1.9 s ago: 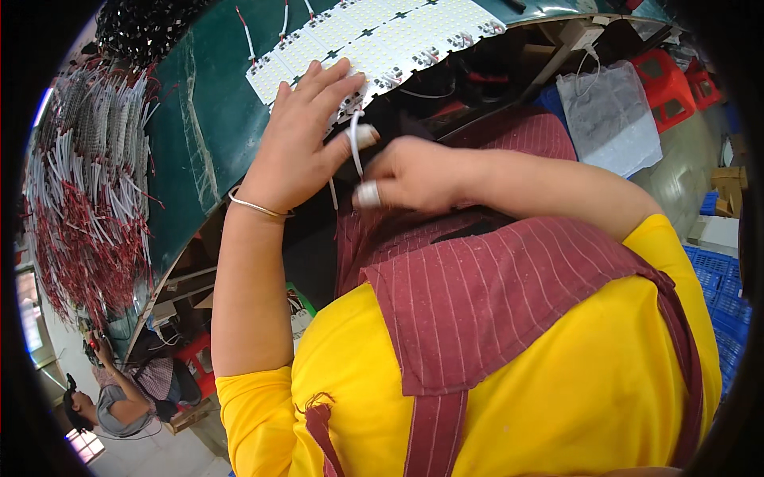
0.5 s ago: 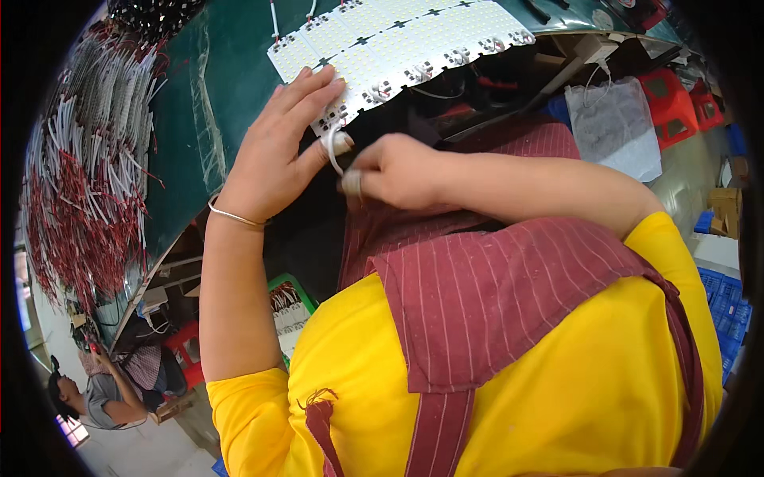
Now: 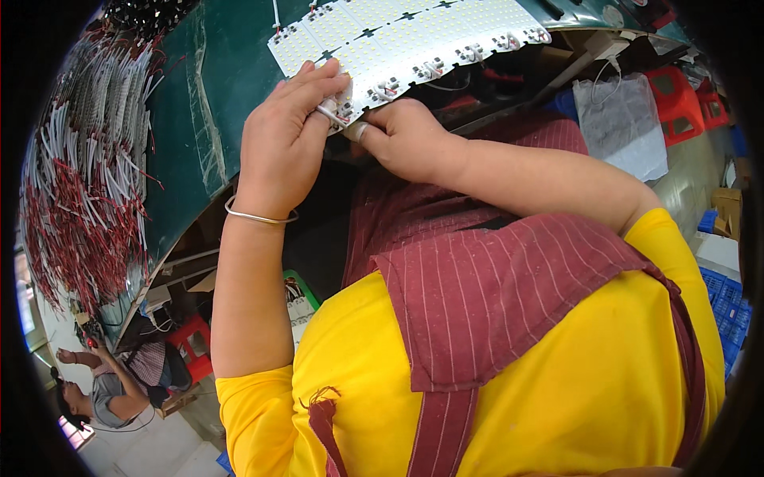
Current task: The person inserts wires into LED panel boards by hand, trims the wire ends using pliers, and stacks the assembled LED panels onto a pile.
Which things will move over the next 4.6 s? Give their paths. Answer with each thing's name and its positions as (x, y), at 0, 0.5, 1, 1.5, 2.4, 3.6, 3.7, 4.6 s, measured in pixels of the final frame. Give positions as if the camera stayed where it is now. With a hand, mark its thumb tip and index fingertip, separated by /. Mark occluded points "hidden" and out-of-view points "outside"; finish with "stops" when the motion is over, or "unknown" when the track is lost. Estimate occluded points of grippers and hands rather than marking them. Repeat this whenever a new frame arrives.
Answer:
white LED panel with wires: (400, 29) (417, 14) (405, 18) (409, 20) (418, 17) (424, 13) (421, 12) (411, 18)
black-handled pliers: (552, 7) (552, 7) (552, 7) outside (445, 127) (515, 97) (515, 92) (525, 98)
left hand: (324, 105)/(342, 80) (312, 137)/(348, 74) (322, 156)/(344, 87) (332, 153)/(345, 90) (343, 127)/(381, 75) (391, 116)/(405, 39) (396, 109)/(417, 41) (399, 101)/(443, 54)
right hand: (347, 132)/(347, 142) (344, 146)/(348, 155) (488, 28)/(486, 14) outside (468, 148)/(462, 124) (521, 120)/(522, 97) (521, 107)/(524, 88) (530, 116)/(528, 102)

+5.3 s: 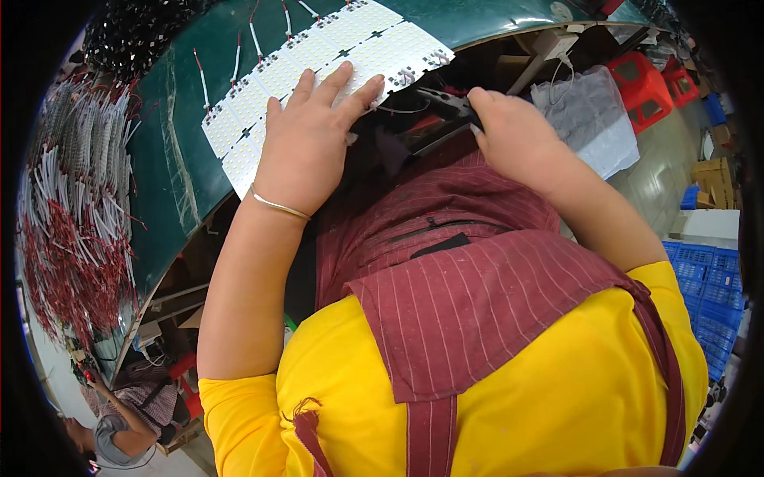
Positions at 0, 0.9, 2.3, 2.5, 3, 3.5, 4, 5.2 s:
white LED panel with wires: (320, 74) (320, 77) (285, 79) (282, 109) (281, 64) (307, 69) (303, 66) (322, 58)
black-handled pliers: (468, 109) (477, 104) outside outside stops
left hand: (338, 131)/(376, 80) (321, 129)/(375, 89) (317, 151)/(319, 94) (304, 185)/(304, 139) (251, 154)/(281, 127) (240, 46)/(242, 31) (416, 104)/(417, 44) (397, 58)/(412, 41)
right hand: (477, 129)/(480, 112) (489, 118)/(488, 107) (432, 6)/outside (393, 109)/(398, 130) (384, 180)/(357, 159) (468, 69)/(417, 97) (439, 139)/(436, 161) (401, 93)/(404, 106)

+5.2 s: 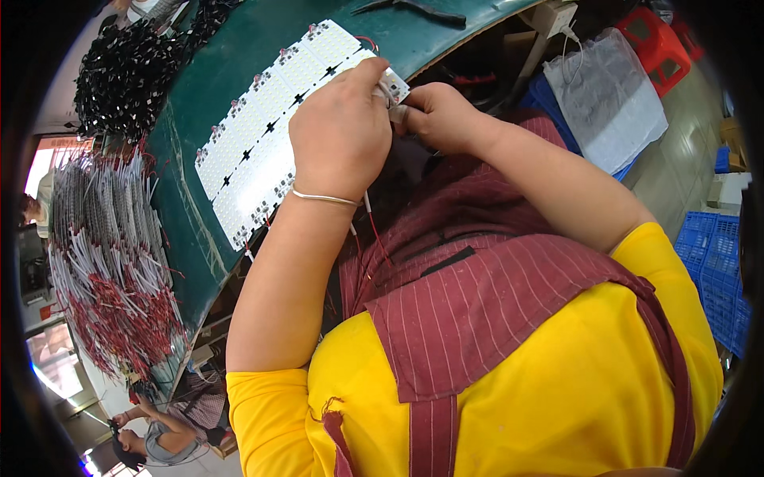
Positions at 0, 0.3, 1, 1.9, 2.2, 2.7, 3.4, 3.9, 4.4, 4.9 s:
white LED panel with wires: (292, 113) (292, 119) (291, 118) (288, 119) (301, 108) (302, 109) (309, 100) (313, 94) (305, 100) (319, 91)
left hand: (367, 92)/(381, 67) (341, 118)/(365, 68) (334, 120)/(336, 93) (298, 185)/(316, 132) (350, 167)/(338, 120) (322, 141)/(331, 113) (337, 180)/(326, 127) (312, 140)/(319, 113) (294, 184)/(311, 134) (323, 174)/(315, 129)
right hand: (390, 117)/(398, 128) (394, 132)/(403, 151) (360, 145)/(367, 157) (355, 200)/(354, 219) (355, 222)/(363, 225) (343, 154)/(350, 161) (352, 266)/(361, 265) (341, 155)/(344, 158) (349, 174)/(359, 188) (347, 250)/(369, 257)

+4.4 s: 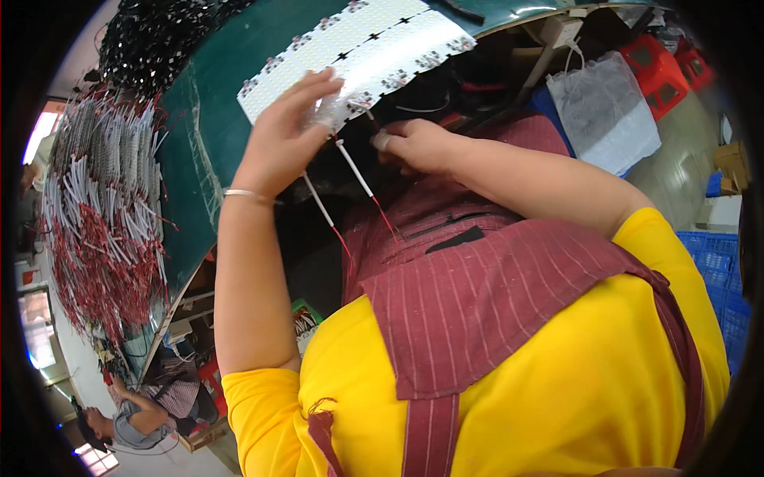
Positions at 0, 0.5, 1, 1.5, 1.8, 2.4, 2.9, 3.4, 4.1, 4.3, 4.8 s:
white LED panel with wires: (346, 56) (361, 50) (361, 51) (359, 50) (350, 57) (353, 54) (360, 50) (360, 49) (363, 46) (362, 51) (371, 45)
black-handled pliers: (461, 10) (461, 10) (461, 10) (461, 10) (461, 10) (461, 10) (461, 10) (461, 10) outside (515, 56) (406, 139)
left hand: (320, 131)/(345, 87) (349, 128)/(349, 85) (328, 110)/(344, 83) (286, 151)/(319, 98) (324, 164)/(320, 110) (304, 138)/(319, 112) (305, 156)/(319, 111) (313, 178)/(319, 117) (316, 165)/(319, 105) (328, 158)/(332, 102) (327, 147)/(345, 96)
right hand: (370, 137)/(375, 155) (364, 200)/(383, 215) (348, 131)/(355, 146) (351, 185)/(358, 213) (355, 252)/(370, 255) (332, 160)/(337, 175) (330, 173)/(347, 191) (416, 103)/(400, 85) outside (497, 78)/(501, 62) (428, 156)/(426, 138)

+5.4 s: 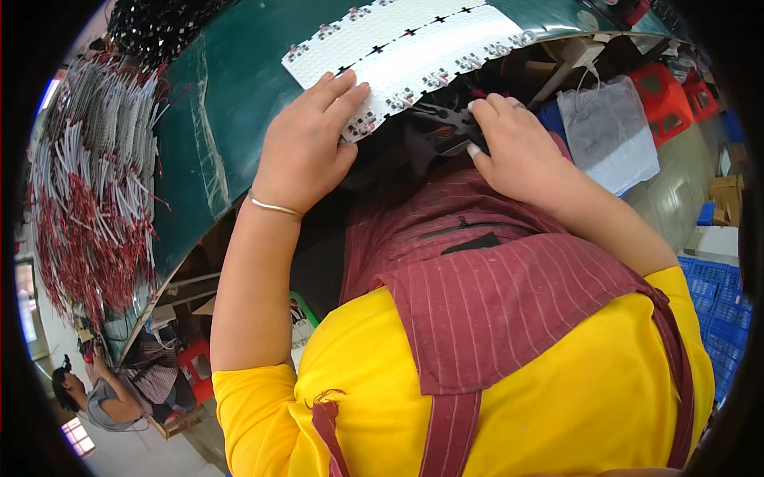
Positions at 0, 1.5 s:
white LED panel with wires: (400, 41) (368, 55)
left hand: (337, 134)/(366, 85) (380, 130)/(396, 65)
right hand: (478, 136)/(475, 120) (493, 134)/(496, 116)

